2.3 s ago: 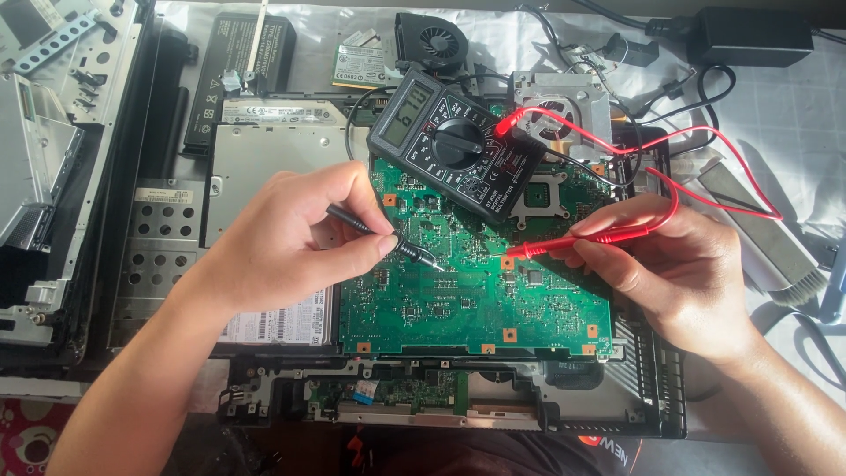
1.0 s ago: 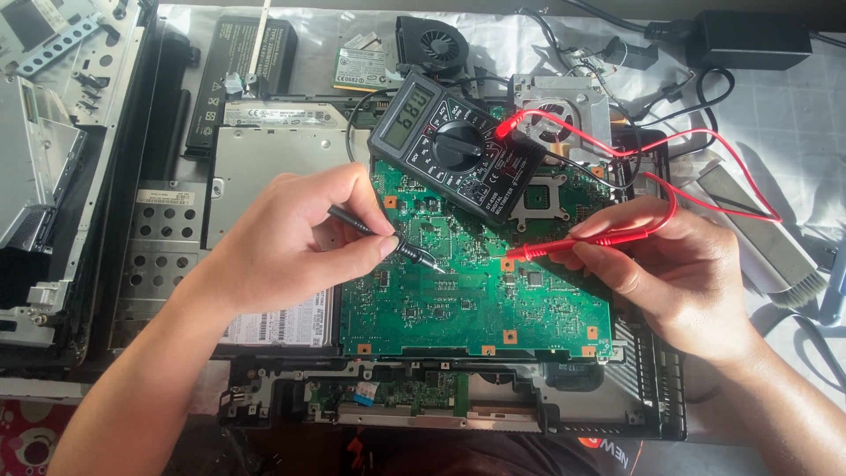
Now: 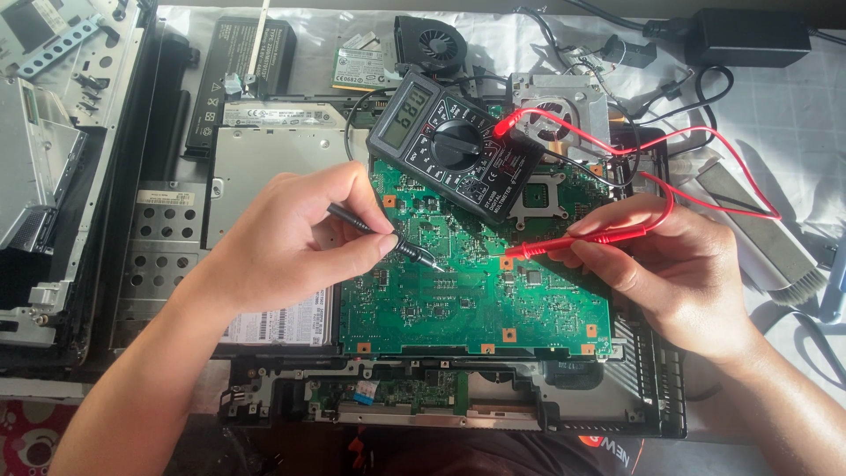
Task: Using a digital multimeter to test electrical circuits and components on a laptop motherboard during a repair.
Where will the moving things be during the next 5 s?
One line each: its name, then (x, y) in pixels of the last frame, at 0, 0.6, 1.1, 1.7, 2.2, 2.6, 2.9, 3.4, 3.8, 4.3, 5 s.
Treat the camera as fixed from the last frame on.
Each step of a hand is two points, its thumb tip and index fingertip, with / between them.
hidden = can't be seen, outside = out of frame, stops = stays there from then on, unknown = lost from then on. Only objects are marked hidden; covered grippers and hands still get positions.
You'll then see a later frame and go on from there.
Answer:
black multimeter probe: (385, 238) (385, 237) (385, 238) (385, 238) (385, 238) (385, 238) (386, 238) (386, 238) (386, 238) (381, 236) (334, 191)
left hand: (388, 243)/(372, 240) (388, 243)/(372, 240) (388, 243)/(372, 240) (389, 244)/(372, 241) (388, 243)/(372, 240) (388, 243)/(372, 240) (388, 243)/(372, 240) (389, 242)/(374, 242) (389, 242)/(374, 242) (384, 241)/(365, 239) (333, 186)/(323, 190)

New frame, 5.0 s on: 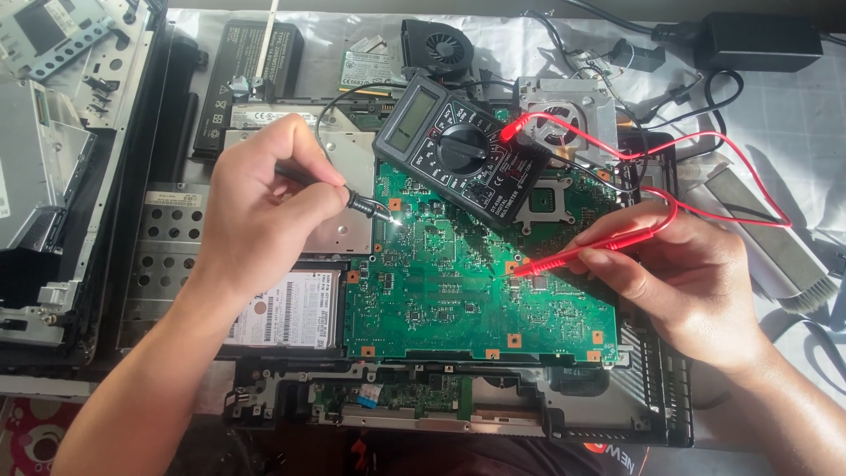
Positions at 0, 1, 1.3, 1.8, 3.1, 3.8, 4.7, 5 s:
red multimeter probe: (582, 253) (578, 274) (560, 293) (558, 293) (555, 290) (556, 289) (567, 320) (564, 323)
right hand: (593, 263)/(588, 250) (585, 287)/(583, 274) (579, 313)/(570, 287) (575, 311)/(565, 286) (574, 305)/(559, 282) (569, 305)/(561, 283) (575, 329)/(562, 307) (572, 332)/(557, 313)

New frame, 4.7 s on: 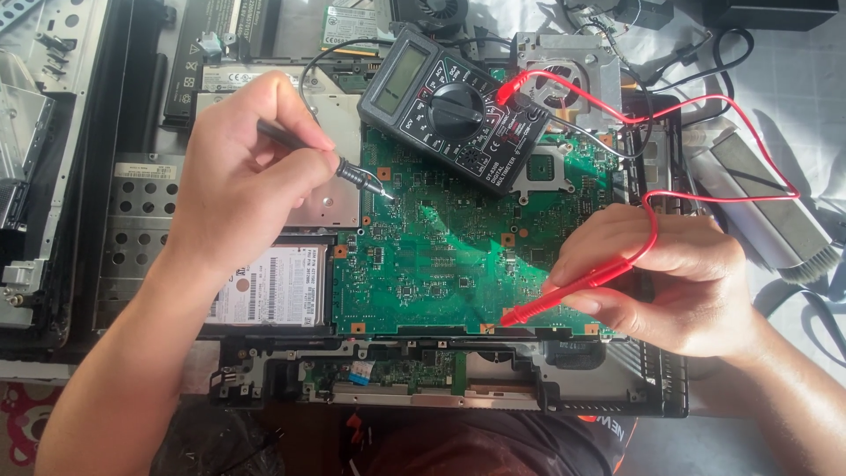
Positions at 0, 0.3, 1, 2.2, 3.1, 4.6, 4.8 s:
red multimeter probe: (566, 292) (563, 296) (673, 204) (629, 218) stops
right hand: (574, 302)/(560, 279) (571, 305)/(556, 286) (674, 190)/(658, 192) (620, 209)/(612, 212) (620, 209)/(612, 212) (626, 211)/(611, 225) (627, 213)/(612, 223)

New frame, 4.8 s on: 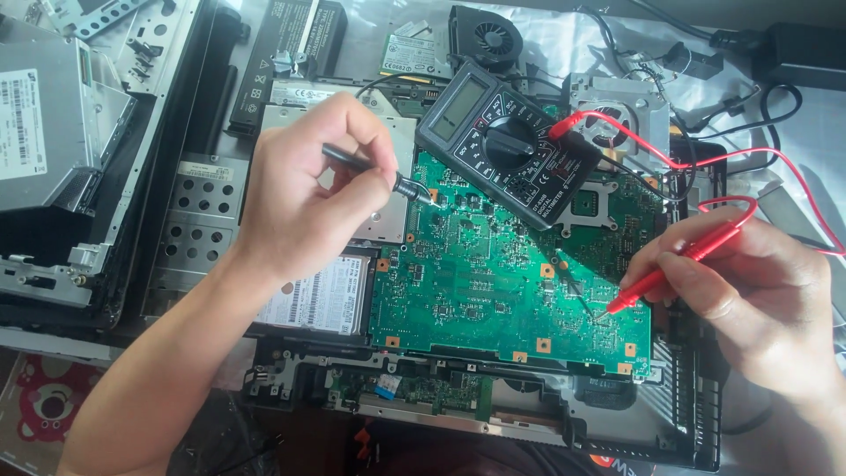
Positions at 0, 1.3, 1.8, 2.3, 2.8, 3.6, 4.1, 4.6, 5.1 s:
black multimeter probe: (382, 175) (385, 235) (384, 238) (388, 237) (390, 226) (392, 225) (391, 228) (390, 233) (420, 235)
left hand: (384, 171)/(388, 177) (393, 204)/(415, 242) (406, 206)/(420, 243) (414, 212)/(424, 245) (411, 207)/(421, 241) (412, 210)/(422, 242) (413, 214)/(423, 246) (415, 218)/(421, 251) (426, 226)/(435, 254)

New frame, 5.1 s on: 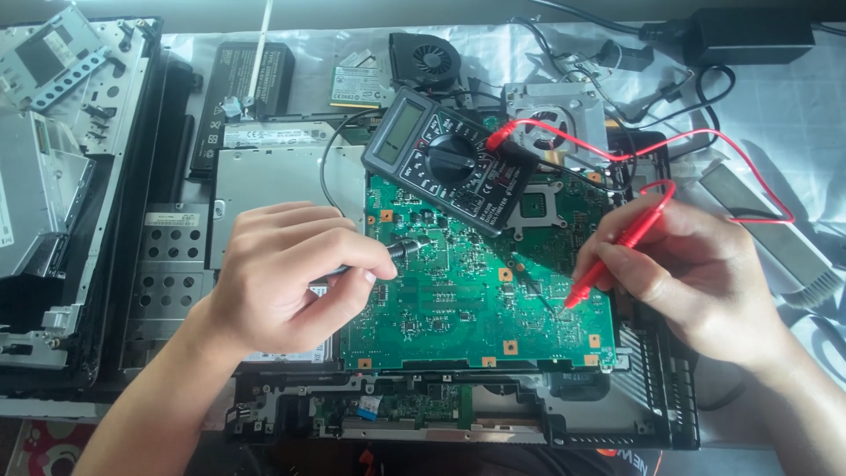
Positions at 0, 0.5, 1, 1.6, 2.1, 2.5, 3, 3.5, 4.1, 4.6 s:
black multimeter probe: (364, 262) (464, 262) (418, 260) (396, 239) (379, 235) (382, 237) (379, 240) (374, 234) (379, 240) (381, 239)
red multimeter probe: (613, 255) (610, 261) (611, 256) (609, 254) (614, 254) (613, 251) (577, 252) (572, 256) (627, 241) (648, 183)
left hand: (367, 252)/(381, 278) (481, 281)/(486, 265) (436, 267)/(427, 278) (409, 241)/(398, 250) (383, 233)/(381, 237) (390, 237)/(385, 242) (394, 244)/(388, 251) (381, 235)/(375, 244) (390, 239)/(381, 250) (392, 241)/(383, 251)
right hand: (607, 249)/(598, 262) (607, 254)/(596, 264) (606, 250)/(594, 261) (602, 246)/(596, 257) (606, 242)/(598, 263) (607, 242)/(603, 252) (578, 263)/(570, 242) (579, 271)/(575, 263) (628, 234)/(618, 229) (656, 179)/(647, 170)

